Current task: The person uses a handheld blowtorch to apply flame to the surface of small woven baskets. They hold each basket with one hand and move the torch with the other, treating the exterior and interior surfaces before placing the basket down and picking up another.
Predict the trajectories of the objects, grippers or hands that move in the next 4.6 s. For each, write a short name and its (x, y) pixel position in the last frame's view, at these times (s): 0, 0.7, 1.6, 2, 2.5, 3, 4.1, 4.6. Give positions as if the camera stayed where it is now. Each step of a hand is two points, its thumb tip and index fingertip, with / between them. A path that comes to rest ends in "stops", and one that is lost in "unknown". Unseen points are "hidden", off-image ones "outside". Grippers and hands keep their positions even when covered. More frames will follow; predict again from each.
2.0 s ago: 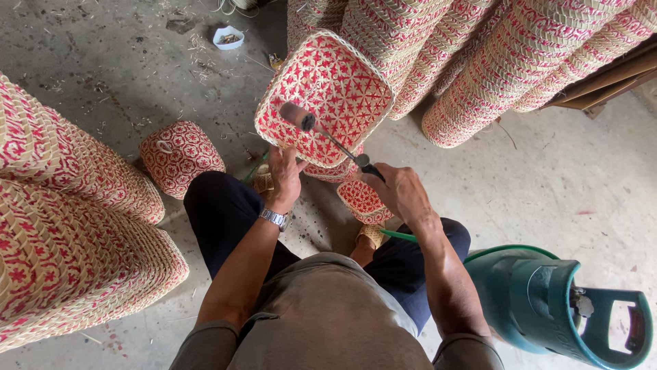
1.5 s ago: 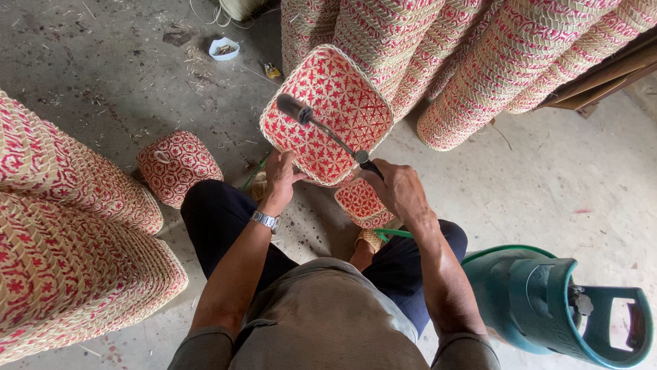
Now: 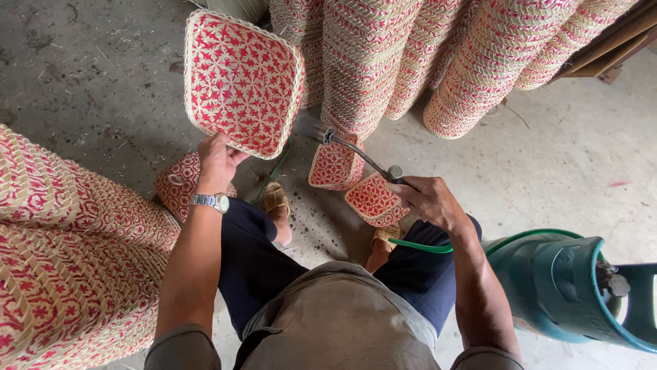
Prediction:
gas blowtorch with green hose: (366, 159) (387, 147) (379, 146) (373, 143) (371, 139) (379, 136) (367, 153) (353, 145)
red-patterned woven basket with loop: (243, 84) (234, 90) (258, 108) (259, 102) (294, 148) (270, 131) (229, 104) (199, 109)
left hand: (227, 133)/(231, 127) (191, 106)/(190, 103) (211, 68)/(217, 52) (238, 86)/(247, 70) (276, 122)/(273, 113) (236, 127)/(237, 120) (185, 137)/(203, 118) (160, 140)/(173, 131)
right hand: (397, 185)/(402, 197) (421, 182)/(425, 200) (412, 179)/(418, 198) (404, 177)/(414, 197) (396, 169)/(407, 186) (407, 166)/(414, 186) (403, 180)/(411, 199) (382, 171)/(393, 190)

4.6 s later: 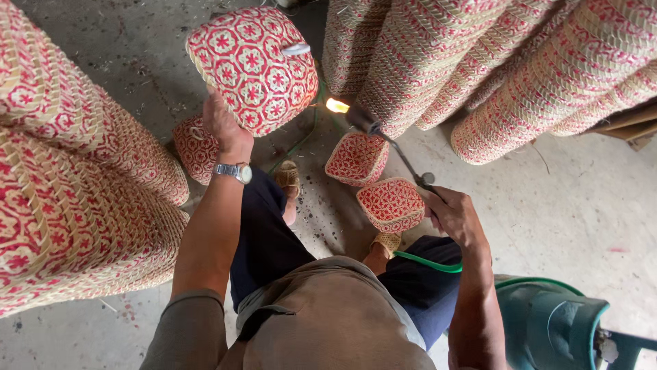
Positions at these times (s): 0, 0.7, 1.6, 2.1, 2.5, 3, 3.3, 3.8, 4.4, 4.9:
gas blowtorch with green hose: (400, 155) (377, 136) (367, 134) (367, 131) (375, 134) (390, 139) (382, 134) (386, 124) (399, 130) (370, 158)
red-patterned woven basket with loop: (254, 70) (193, 133) (201, 140) (201, 140) (206, 135) stops
red-patterned woven basket with loop: (356, 158) (356, 158) (356, 158) (356, 158) (356, 158) (356, 158) (357, 159) (349, 161) (301, 133) (269, 41)
left hand: (207, 90)/(220, 84) (201, 166)/(205, 167) (197, 136)/(192, 126) (224, 147)/(188, 131) (218, 156)/(190, 133) (318, 148)/(315, 133) (351, 171)/(344, 172) (344, 178)/(348, 179) (314, 163)/(314, 158) (288, 100)/(274, 85)
right hand: (423, 190)/(426, 212) (395, 171)/(399, 190) (383, 166)/(387, 182) (382, 164)/(386, 179) (389, 168)/(392, 182) (404, 175)/(407, 190) (396, 170)/(395, 172) (402, 161)/(405, 153) (403, 168)/(403, 169) (395, 205)/(396, 196)

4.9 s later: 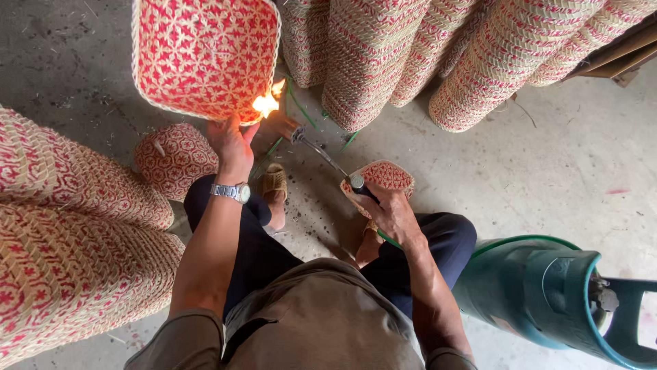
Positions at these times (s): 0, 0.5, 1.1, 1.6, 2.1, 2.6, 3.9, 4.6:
gas blowtorch with green hose: (323, 155) (349, 138) (366, 130) (371, 129) (373, 125) (362, 125) (378, 88) (306, 166)
red-patterned woven basket with loop: (205, 57) (215, 60) (232, 64) (253, 82) (264, 109) (281, 115) (320, 152) (294, 136)
left hand: (236, 113)/(220, 100) (236, 122)/(217, 110) (222, 127)/(213, 108) (226, 128)/(221, 103) (213, 135)/(218, 111) (229, 134)/(230, 125) (277, 183)/(262, 180) (266, 173)/(264, 168)
right hand: (358, 197)/(358, 188) (373, 182)/(375, 181) (386, 176)/(390, 195) (390, 170)/(392, 190) (392, 165)/(396, 188) (382, 168)/(385, 189) (375, 144)/(388, 147) (337, 196)/(338, 186)

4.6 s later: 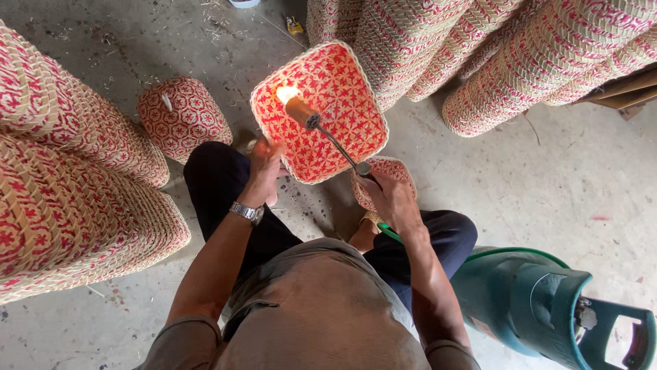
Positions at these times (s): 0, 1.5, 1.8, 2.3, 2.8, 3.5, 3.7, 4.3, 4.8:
gas blowtorch with green hose: (336, 144) (371, 109) (381, 139) (351, 116) (363, 104) (365, 128) (370, 127) (354, 134) (344, 132)
red-patterned woven basket with loop: (319, 111) (299, 97) (283, 86) (302, 87) (280, 75) (292, 97) (293, 90) (297, 72) (305, 78)
left hand: (283, 144)/(281, 138) (276, 141)/(262, 124) (266, 134)/(252, 114) (282, 135)/(274, 122) (266, 128)/(256, 116) (288, 147)/(279, 137) (286, 143)/(282, 135) (283, 130)/(267, 118) (290, 136)/(275, 120)
right hand: (363, 180)/(364, 170) (384, 155)/(391, 156) (396, 177)/(401, 174) (370, 161)/(376, 160) (385, 153)/(391, 151) (385, 166)/(393, 163) (383, 166)/(392, 163) (375, 172)/(378, 167) (365, 163)/(365, 155)

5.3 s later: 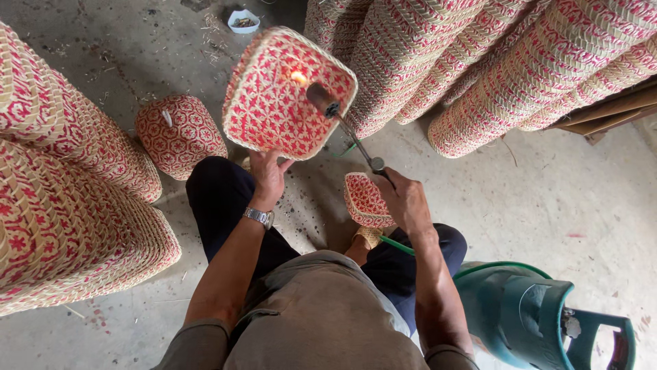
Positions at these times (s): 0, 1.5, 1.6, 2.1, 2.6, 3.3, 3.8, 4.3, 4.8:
gas blowtorch with green hose: (354, 139) (370, 128) (355, 135) (396, 159) (413, 159) (427, 156) (428, 149) (382, 151) (384, 141)
red-patterned woven basket with loop: (289, 94) (301, 114) (309, 122) (301, 119) (299, 84) (287, 91) (298, 76) (294, 74) (305, 87)
left hand: (278, 149)/(265, 135) (261, 127)/(261, 127) (262, 125)/(261, 126) (264, 91)/(262, 82) (279, 55)/(282, 30) (287, 66)/(261, 35) (270, 54)/(273, 49) (271, 54)/(278, 47) (289, 88)/(296, 79)
right hand: (375, 178)/(376, 172) (388, 171)/(389, 184) (383, 174)/(384, 186) (420, 198)/(421, 221) (429, 201)/(419, 216) (434, 199)/(425, 215) (432, 193)/(424, 211) (402, 193)/(402, 203) (401, 187)/(402, 189)

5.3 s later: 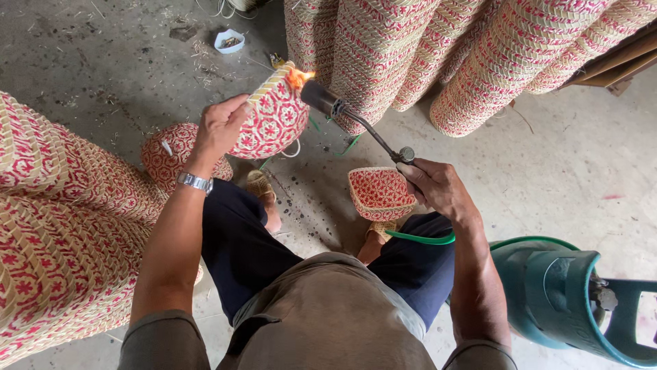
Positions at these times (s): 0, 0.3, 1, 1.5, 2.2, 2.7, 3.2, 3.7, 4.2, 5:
gas blowtorch with green hose: (373, 133) (379, 134) (382, 138) (384, 137) (364, 144) (372, 146) (378, 133) (390, 135) (387, 141) (375, 143)
red-patterned woven basket with loop: (269, 115) (263, 124) (249, 115) (242, 98) (248, 81) (242, 77) (259, 96) (264, 124) (264, 127) (261, 114)
left hand: (248, 106)/(250, 95) (228, 104)/(230, 111) (178, 102)/(194, 111) (186, 113)/(207, 101) (205, 112)/(229, 92) (180, 97)/(200, 87) (198, 95)/(210, 111) (221, 109)/(222, 124) (215, 112)/(221, 126) (208, 114)/(219, 119)
right hand: (406, 166)/(408, 185) (412, 165)/(412, 183) (419, 172)/(420, 192) (416, 171)/(416, 193) (391, 181)/(393, 197) (404, 179)/(404, 199) (413, 167)/(414, 190) (419, 164)/(418, 187) (417, 170)/(419, 195) (413, 171)/(414, 195)

